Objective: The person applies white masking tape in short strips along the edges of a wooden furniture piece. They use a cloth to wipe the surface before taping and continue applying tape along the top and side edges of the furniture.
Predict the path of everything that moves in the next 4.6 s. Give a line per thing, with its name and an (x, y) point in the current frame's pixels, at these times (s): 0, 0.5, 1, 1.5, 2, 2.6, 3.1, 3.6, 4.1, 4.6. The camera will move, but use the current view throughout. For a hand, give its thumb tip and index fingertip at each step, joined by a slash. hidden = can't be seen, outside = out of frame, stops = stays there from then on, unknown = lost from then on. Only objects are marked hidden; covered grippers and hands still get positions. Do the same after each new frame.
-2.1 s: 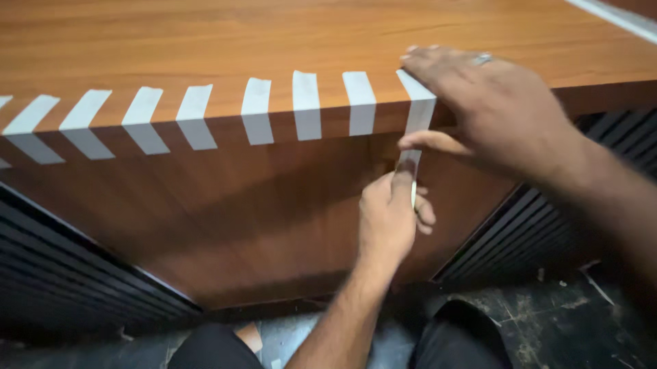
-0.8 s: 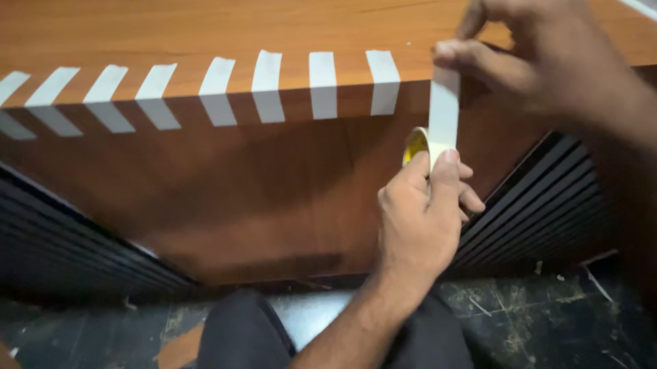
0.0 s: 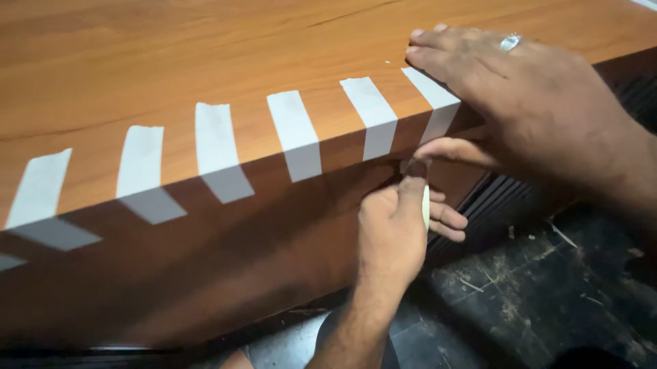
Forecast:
roll of white masking tape: (422, 202) (448, 243) (454, 182) (429, 169) (422, 195) (445, 199) (471, 143) (445, 176) (446, 197) (458, 232)
left hand: (413, 166)/(441, 197) (443, 212)/(462, 231) (504, 222)/(486, 215) (441, 179)/(461, 193) (405, 161)/(437, 187) (471, 220)/(470, 205) (507, 139)/(505, 167) (448, 153)/(468, 178) (438, 158)/(466, 184) (472, 241)/(470, 246)
right hand: (424, 160)/(418, 52) (429, 127)/(441, 67) (474, 169)/(477, 143) (405, 35)/(415, 15) (438, 147)/(451, 55) (471, 138)/(474, 46) (491, 33)/(510, 24) (456, 27)/outside (466, 147)/(502, 57) (479, 153)/(476, 83)

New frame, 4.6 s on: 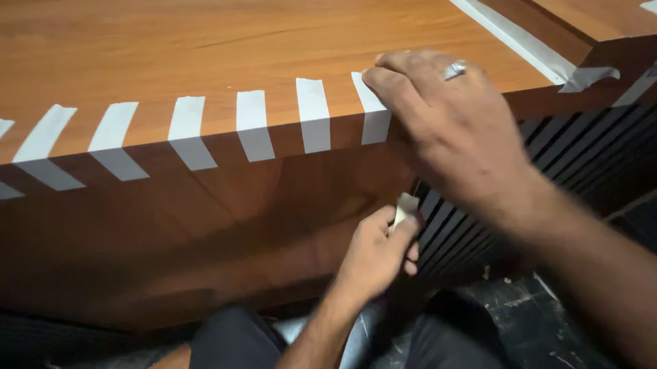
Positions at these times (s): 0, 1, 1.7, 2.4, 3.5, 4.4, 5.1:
roll of white masking tape: (404, 214) (348, 166) (336, 166) (398, 259) (372, 156) (384, 185) (384, 182)
left hand: (415, 221)/(418, 227) (359, 170)/(384, 184) (333, 147)/(357, 167) (407, 262)/(406, 281) (404, 152)/(420, 176) (377, 152)/(408, 185) (378, 155)/(402, 183)
right hand: (401, 137)/(378, 73) (331, 18)/(356, 15) (329, 120)/(322, 57) (375, 112)/(360, 53) (372, 16)/(392, 6) (377, 117)/(370, 18) (386, 120)/(393, 46)

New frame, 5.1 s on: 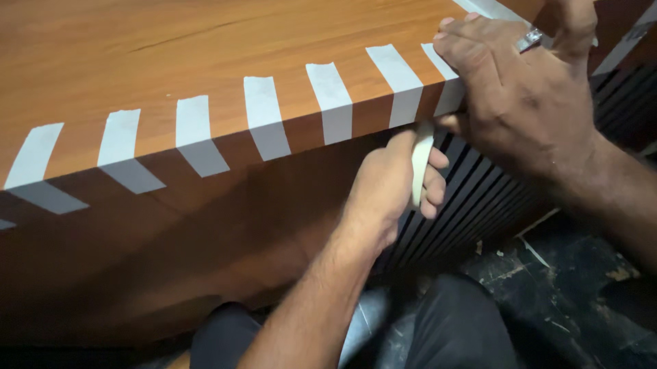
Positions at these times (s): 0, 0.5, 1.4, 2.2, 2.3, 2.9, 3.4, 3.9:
roll of white masking tape: (422, 166) (436, 227) (410, 160) (401, 160) (395, 157) (410, 193) (419, 198) (428, 176)
left hand: (416, 141)/(439, 165) (469, 248)/(471, 240) (445, 152)/(464, 180) (436, 167)/(439, 186) (424, 166)/(435, 182) (396, 156)/(430, 182) (405, 154)/(439, 183) (418, 145)/(450, 181)
right hand: (429, 106)/(446, 35) (464, 166)/(462, 89) (402, 52)/(414, 42) (406, 84)/(395, 67) (411, 88)/(398, 70) (404, 141)/(392, 50) (413, 138)/(413, 41) (451, 128)/(474, 59)

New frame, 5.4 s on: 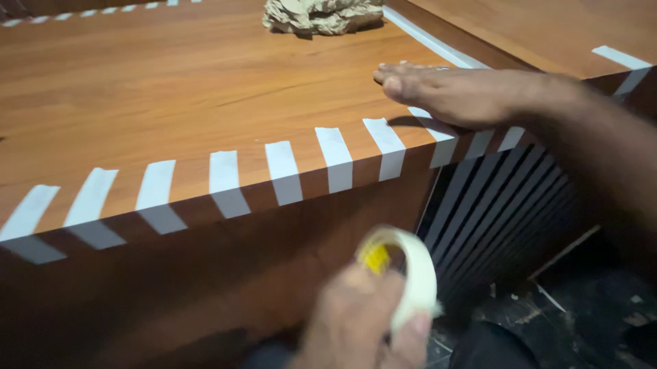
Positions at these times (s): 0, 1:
left hand: (415, 311)/(402, 294) (380, 29)/(349, 15)
right hand: (395, 90)/(384, 72) (409, 32)/(398, 1)

